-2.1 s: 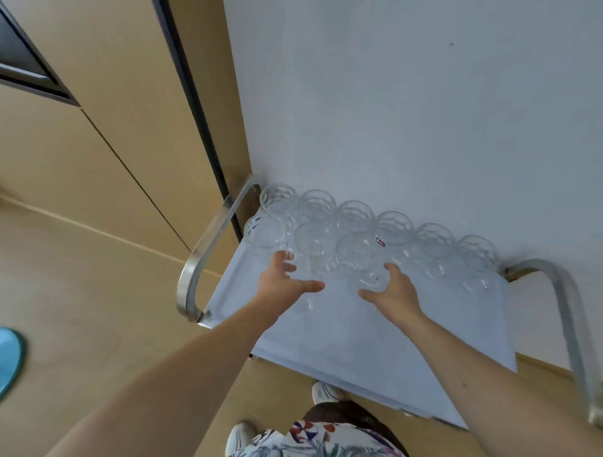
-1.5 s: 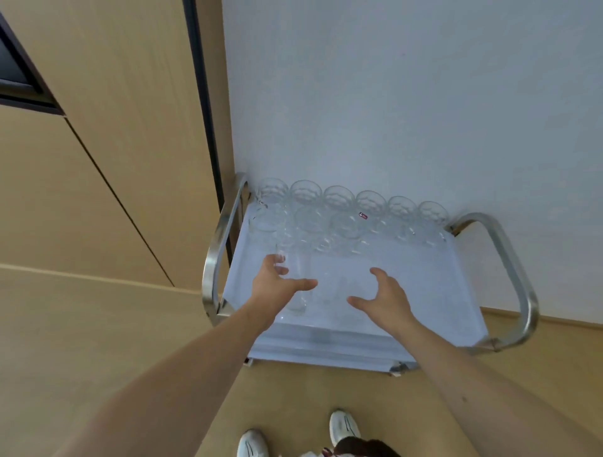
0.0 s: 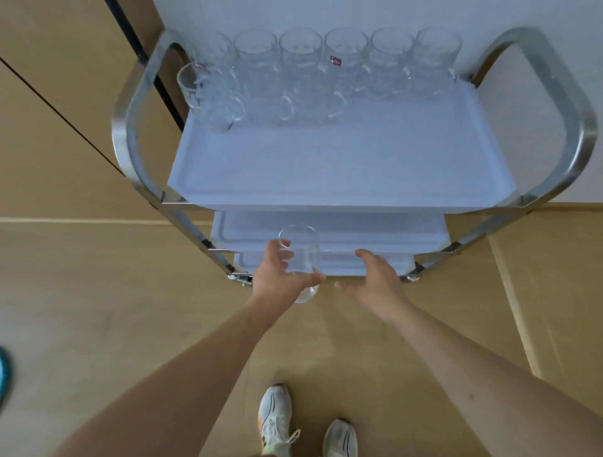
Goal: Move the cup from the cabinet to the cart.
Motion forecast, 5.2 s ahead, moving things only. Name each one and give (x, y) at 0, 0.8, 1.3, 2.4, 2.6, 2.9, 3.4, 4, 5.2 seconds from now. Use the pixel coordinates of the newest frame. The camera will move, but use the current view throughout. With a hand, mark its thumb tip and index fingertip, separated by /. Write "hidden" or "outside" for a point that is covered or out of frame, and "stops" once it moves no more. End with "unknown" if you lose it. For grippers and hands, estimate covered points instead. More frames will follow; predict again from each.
clear glass tumbler: (300, 262) (318, 224) (335, 218) (257, 193) (242, 185) (234, 175) (233, 174) (238, 188) hidden
left hand: (324, 274)/(291, 243) (332, 221)/(311, 202) (347, 217)/(326, 194) (251, 220)/(240, 205) (250, 221)/(239, 207) (250, 220)/(240, 208) (250, 220)/(240, 207) (246, 230)/(239, 225) unknown
right hand: (335, 281)/(357, 249) (334, 225)/(349, 203) (335, 233)/(354, 206) (256, 209)/(269, 182) (242, 200)/(255, 174) (231, 186)/(245, 163) (233, 188)/(250, 163) (274, 231)/(285, 214) unknown

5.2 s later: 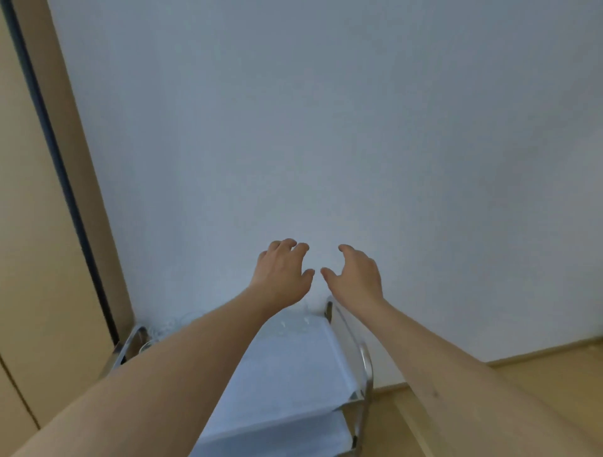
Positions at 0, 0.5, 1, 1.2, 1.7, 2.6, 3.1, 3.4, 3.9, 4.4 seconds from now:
left hand: (311, 267)/(303, 244) (445, 255)/(441, 237) (536, 258)/(539, 243) (588, 276)/(595, 262) outside outside outside outside unknown
right hand: (323, 266)/(343, 245) (459, 258)/(483, 245) (567, 274)/(599, 267) outside outside outside outside outside unknown

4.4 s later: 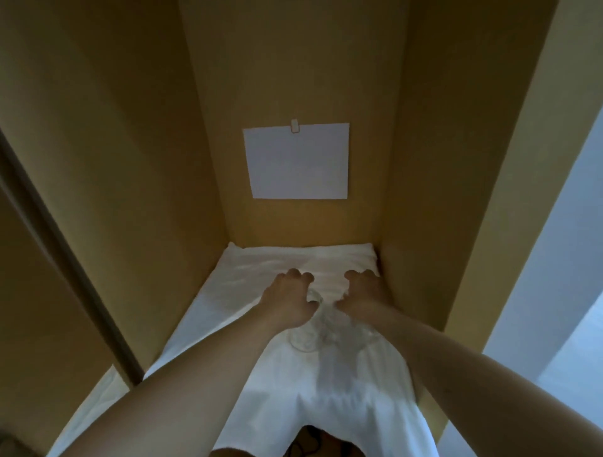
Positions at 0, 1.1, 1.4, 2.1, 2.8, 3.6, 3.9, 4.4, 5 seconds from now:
dimpled glass mug with handle: (306, 324) (309, 331) (308, 337) (307, 364) outside hidden hidden hidden hidden
clear glass tumbler: (353, 327) (353, 329) (358, 334) (355, 374) outside hidden hidden hidden hidden
left hand: (317, 300)/(309, 277) (332, 316)/(316, 300) (332, 324)/(314, 304) (318, 395)/(286, 346) outside/(500, 453) unknown
right hand: (333, 303)/(345, 280) (341, 330)/(345, 307) (348, 333)/(351, 312) (354, 387)/(368, 342) outside unknown

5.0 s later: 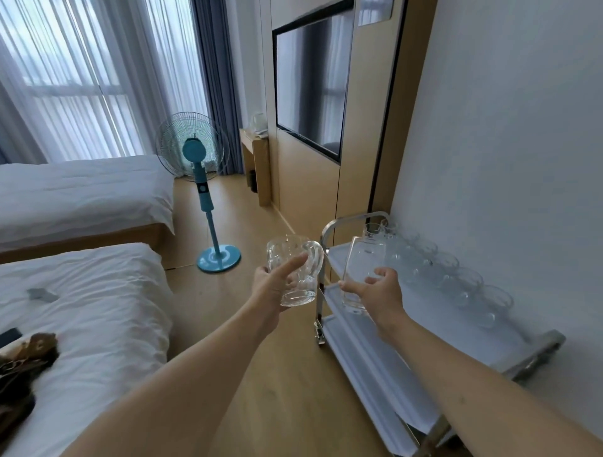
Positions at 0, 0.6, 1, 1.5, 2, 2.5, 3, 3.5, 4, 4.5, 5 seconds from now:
dimpled glass mug with handle: (292, 270) (316, 232) (332, 232) (360, 243) (405, 277) (430, 292) (435, 289) (429, 285) (438, 286) stops
clear glass tumbler: (362, 274) (363, 234) (371, 240) (391, 254) (435, 286) (464, 289) (473, 280) (470, 281) (458, 271) (395, 250) (356, 257)
left hand: (311, 259)/(286, 263) (328, 210)/(310, 225) (344, 212)/(328, 224) (367, 224)/(358, 227) (399, 272)/(409, 253) (420, 290)/(442, 272) (429, 289)/(448, 270) (423, 283)/(440, 267) (419, 276)/(432, 260) (381, 249)/(389, 236) (343, 258)/(351, 247)
right hand: (340, 281)/(372, 269) (347, 239)/(370, 235) (355, 241)/(381, 241) (372, 253)/(404, 260) (413, 281)/(450, 295) (442, 288)/(478, 298) (447, 283)/(481, 288) (445, 283)/(479, 288) (434, 273)/(468, 279) (377, 252)/(406, 258) (340, 260)/(367, 265)

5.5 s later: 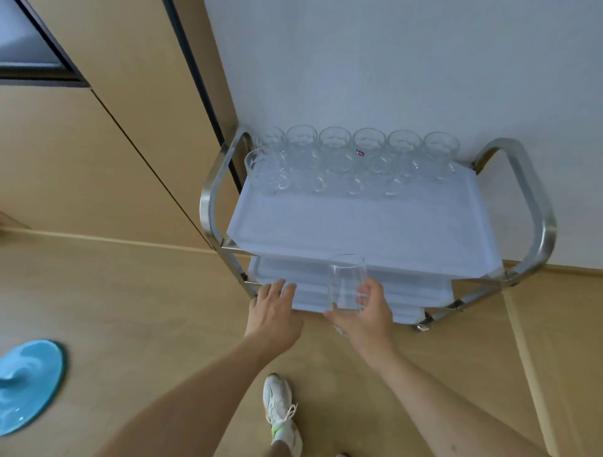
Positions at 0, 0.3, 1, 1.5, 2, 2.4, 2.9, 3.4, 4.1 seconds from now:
clear glass tumbler: (347, 287) (346, 300) (328, 269) (320, 254) (303, 231) (295, 217) (295, 213) (294, 219) hidden
left hand: (299, 313)/(291, 280) (306, 315)/(296, 286) (302, 275)/(293, 259) (299, 255)/(291, 241) (294, 254)/(287, 249) (294, 254)/(286, 249) (294, 254)/(286, 250) (294, 254)/(287, 250) (293, 290)/(284, 276)
right hand: (324, 311)/(356, 282) (327, 322)/(355, 293) (315, 280)/(337, 258) (307, 264)/(327, 244) (293, 244)/(308, 224) (285, 230)/(301, 212) (285, 226)/(301, 208) (293, 237)/(308, 219) (315, 297)/(328, 285)

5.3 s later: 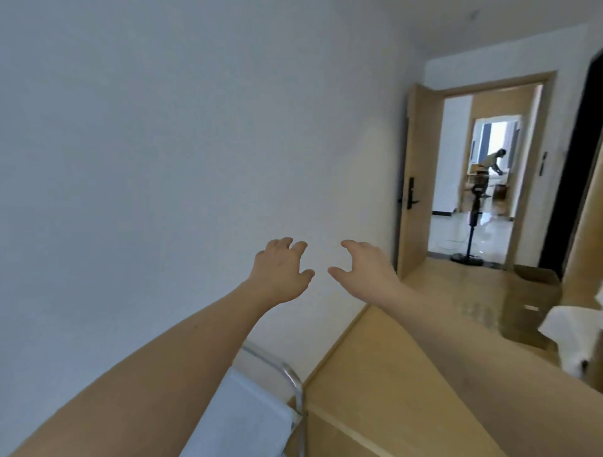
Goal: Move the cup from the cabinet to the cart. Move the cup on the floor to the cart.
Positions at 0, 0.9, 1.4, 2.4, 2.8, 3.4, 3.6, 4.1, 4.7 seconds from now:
left hand: (311, 268)/(301, 241) (477, 273)/(465, 252) (498, 272)/(489, 254) (468, 254)/(463, 246) (474, 250)/(467, 243) (481, 251)/(474, 247) (475, 250)/(469, 247) (459, 248)/(453, 246) (463, 249)/(456, 248)
right hand: (330, 265)/(345, 239) (497, 282)/(517, 260) (509, 282)/(521, 270) (478, 266)/(492, 260) (492, 262)/(503, 258) (492, 261)/(502, 260) (483, 258)/(493, 258) (469, 253)/(477, 254) (470, 255)/(478, 258)

